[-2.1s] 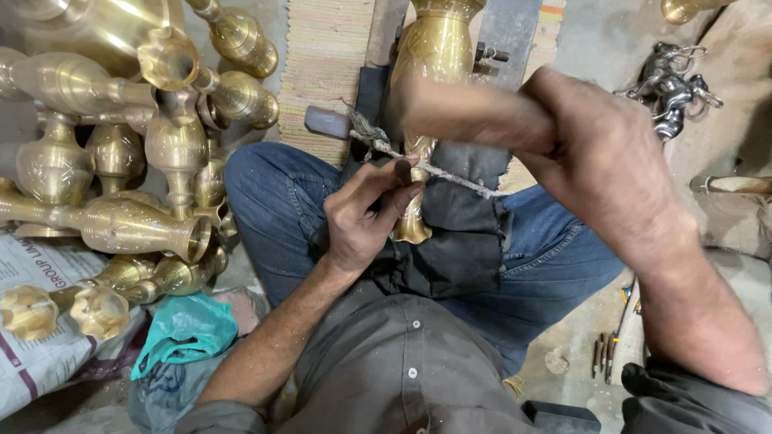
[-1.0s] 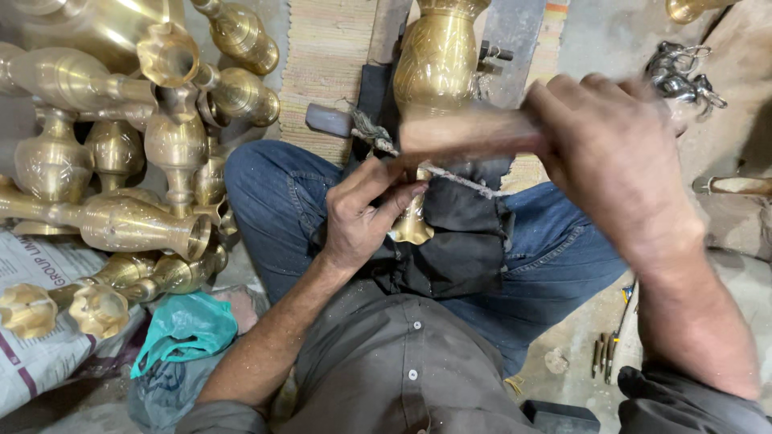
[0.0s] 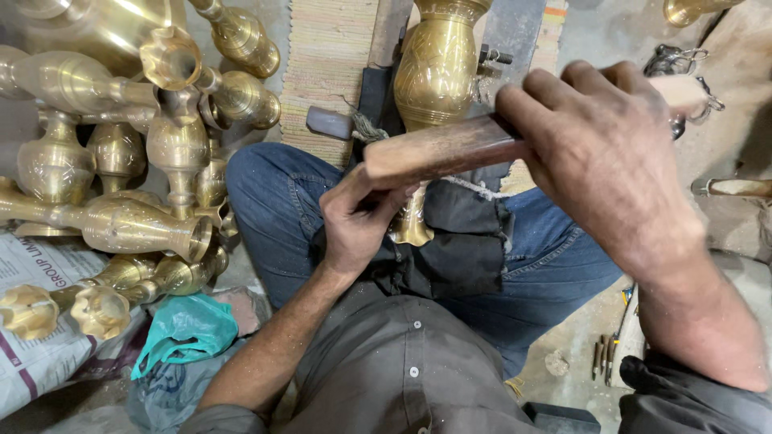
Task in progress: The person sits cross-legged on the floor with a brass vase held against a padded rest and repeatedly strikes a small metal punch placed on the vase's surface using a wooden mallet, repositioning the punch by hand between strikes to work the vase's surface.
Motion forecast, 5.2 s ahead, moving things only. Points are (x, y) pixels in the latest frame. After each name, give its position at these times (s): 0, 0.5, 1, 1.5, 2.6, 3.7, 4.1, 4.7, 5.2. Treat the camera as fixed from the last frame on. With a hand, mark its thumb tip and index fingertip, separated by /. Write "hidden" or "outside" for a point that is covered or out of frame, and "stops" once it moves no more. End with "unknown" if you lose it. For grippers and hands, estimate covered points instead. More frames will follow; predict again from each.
wooden mallet stick: (525, 130) (525, 140) (539, 161) (524, 154) (502, 144) (532, 130) (517, 146) (509, 157) (544, 133)
small metal punch: (413, 179) (419, 179) (424, 180) hidden (424, 173) (427, 173) stops
left hand: (413, 189)/(402, 170) (416, 195)/(405, 182) (421, 201)/(422, 168) (420, 196)/(410, 177) (426, 196)/(419, 168) (420, 200)/(421, 164) (420, 198)/(422, 161) (422, 200)/(428, 175) (418, 200)/(426, 163)
right hand: (517, 132)/(524, 112) (526, 138)/(540, 119) (529, 155)/(545, 130) (526, 151)/(530, 135) (509, 145)/(515, 122) (507, 155)/(539, 152) (522, 155)/(538, 134) (524, 170)/(532, 152) (510, 159)/(539, 136)

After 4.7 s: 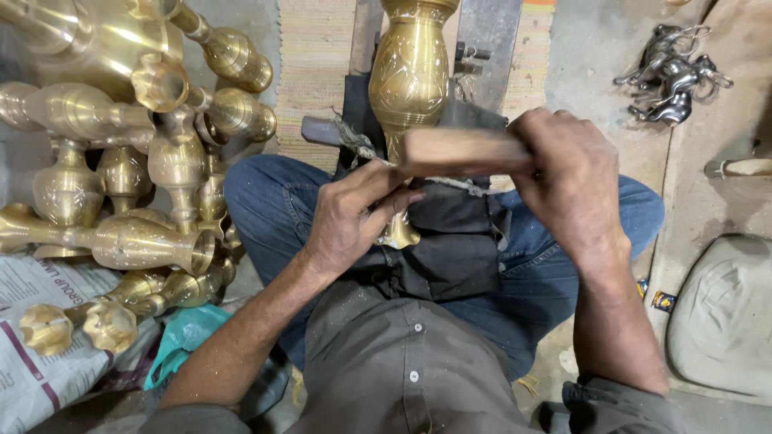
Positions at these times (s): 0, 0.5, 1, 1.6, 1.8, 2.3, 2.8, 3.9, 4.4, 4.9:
wooden mallet stick: (501, 152) (533, 125) (498, 156) (523, 142) (506, 164) (519, 158) (516, 149) (514, 153) (554, 132) (511, 146)
right hand: (517, 164)/(522, 145) (501, 153)/(528, 128) (513, 168)/(520, 149) (514, 150)/(539, 135) (523, 178)/(526, 155) (525, 168)/(533, 147) (516, 156)/(526, 131) (526, 164)/(538, 147) (518, 145)/(550, 139) (521, 167)/(534, 141)

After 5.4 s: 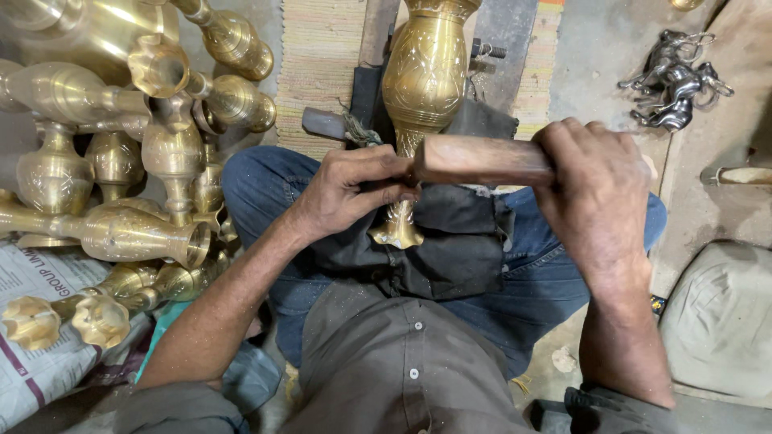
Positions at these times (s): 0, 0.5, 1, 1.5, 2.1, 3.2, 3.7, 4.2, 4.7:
wooden mallet stick: (525, 163) (548, 151) (523, 164) (523, 161) (544, 161) (541, 156) (546, 155) (449, 34) (489, 37)
small metal punch: (411, 180) (417, 175) (410, 181) (409, 170) (450, 185) (404, 176) (416, 181) (349, 151) (385, 160)
left hand: (404, 196)/(417, 165) (406, 200)/(425, 168) (406, 194)/(421, 172) (407, 192)/(419, 170) (436, 209)/(453, 174) (404, 198)/(417, 172) (404, 201)/(417, 170) (364, 166)/(362, 138) (401, 182)/(391, 151)
right hand: (540, 177)/(548, 156) (533, 169)/(557, 141) (539, 177)/(548, 155) (548, 172)/(555, 151) (524, 148)/(543, 152) (539, 161)/(555, 146) (530, 156)/(548, 125) (422, 112)/outside (441, 114)/outside

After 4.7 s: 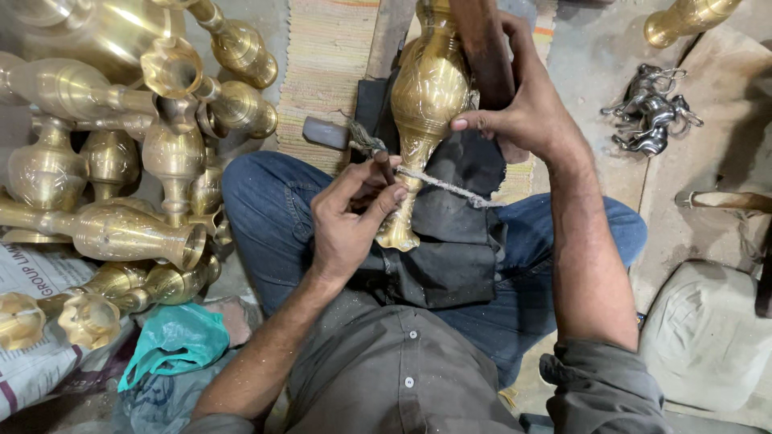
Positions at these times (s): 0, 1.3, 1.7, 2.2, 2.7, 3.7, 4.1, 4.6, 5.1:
wooden mallet stick: (489, 60) (501, 105) (491, 123) (508, 120) (491, 135) (510, 151) (521, 158) (512, 162) (485, 160)
small metal punch: (386, 170) (390, 172) (392, 174) (386, 182) (389, 188) hidden hidden hidden (381, 193)
left hand: (400, 192)/(392, 162) (405, 191)/(400, 163) (403, 191)/(399, 166) (404, 195)/(389, 166) (403, 203)/(394, 180) (399, 206)/(386, 190) (396, 202)/(380, 181) (393, 199)/(379, 189) (394, 206)/(380, 185)
right hand: (441, 129)/(483, 3) (484, 112)/(490, 76) (481, 136)/(494, 101) (488, 128)/(496, 92) (489, 148)/(504, 110) (490, 156)/(505, 126) (501, 149)/(514, 133) (505, 159)/(511, 139) (494, 165)/(503, 142)

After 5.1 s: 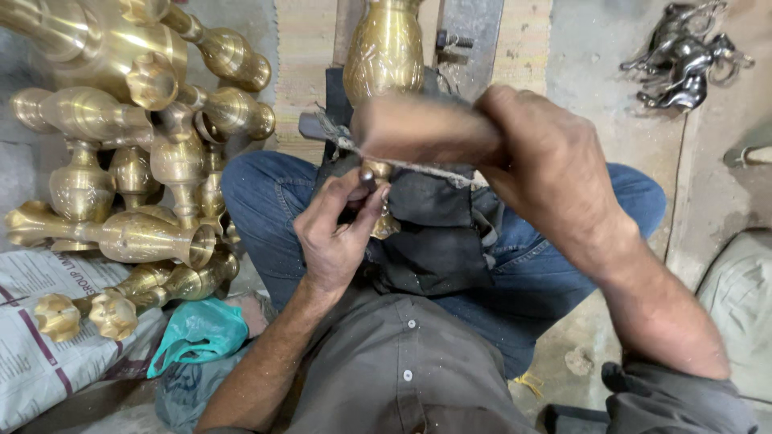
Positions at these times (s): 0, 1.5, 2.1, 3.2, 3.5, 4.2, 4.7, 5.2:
wooden mallet stick: (464, 135) (425, 27) (424, 86) (495, 89) (458, 102) (483, 108) (504, 102) (461, 109)
engraved brass vase: (384, 89) (408, 93) (391, 92) stops
left hand: (383, 193)/(364, 172) (395, 183)/(383, 162) (398, 189)/(384, 182) (398, 191)/(384, 184) (398, 192)/(385, 184) (396, 191)/(383, 178) (405, 197)/(389, 186) (399, 193)/(385, 178)
right hand: (476, 139)/(479, 113) (406, 80)/outside (439, 95)/(421, 62) (478, 102)/(458, 71) (467, 114)/(470, 74) (483, 111)/(482, 84) (487, 116)/(479, 80) (472, 120)/(486, 93)

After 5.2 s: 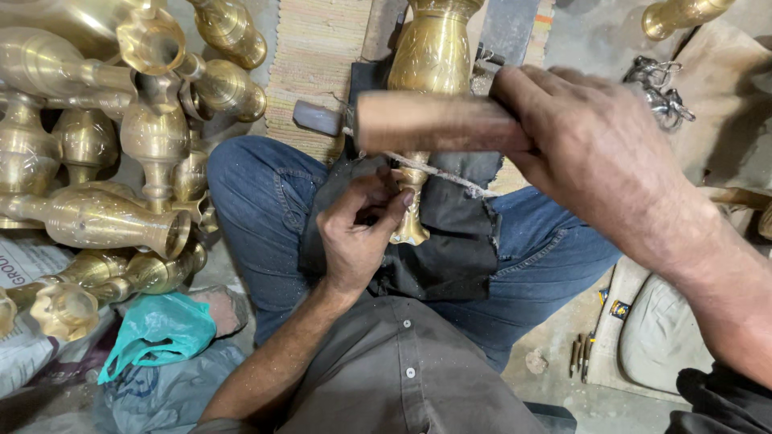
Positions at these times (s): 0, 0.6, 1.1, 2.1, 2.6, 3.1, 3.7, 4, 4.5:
wooden mallet stick: (489, 124) (515, 137) (515, 157) (464, 38) (488, 43) (486, 54) (523, 142) (537, 149) (529, 147)
small metal punch: (387, 183) (395, 195) (367, 190) (310, 179) (371, 158) (421, 164) (431, 162) (435, 164) (444, 167)
left hand: (406, 197)/(393, 181) (413, 201)/(399, 190) (416, 211)/(403, 199) (331, 181)/(315, 166) (385, 173)/(379, 144) (422, 189)/(427, 154) (428, 188)/(429, 153) (424, 189)/(433, 152) (433, 195)/(446, 159)
right hand: (498, 136)/(517, 114) (516, 143)/(529, 115) (530, 147)/(536, 130) (421, 105)/outside (436, 111)/outside (427, 106)/outside (512, 160)/(536, 128) (513, 160)/(538, 141) (509, 153)/(523, 142)

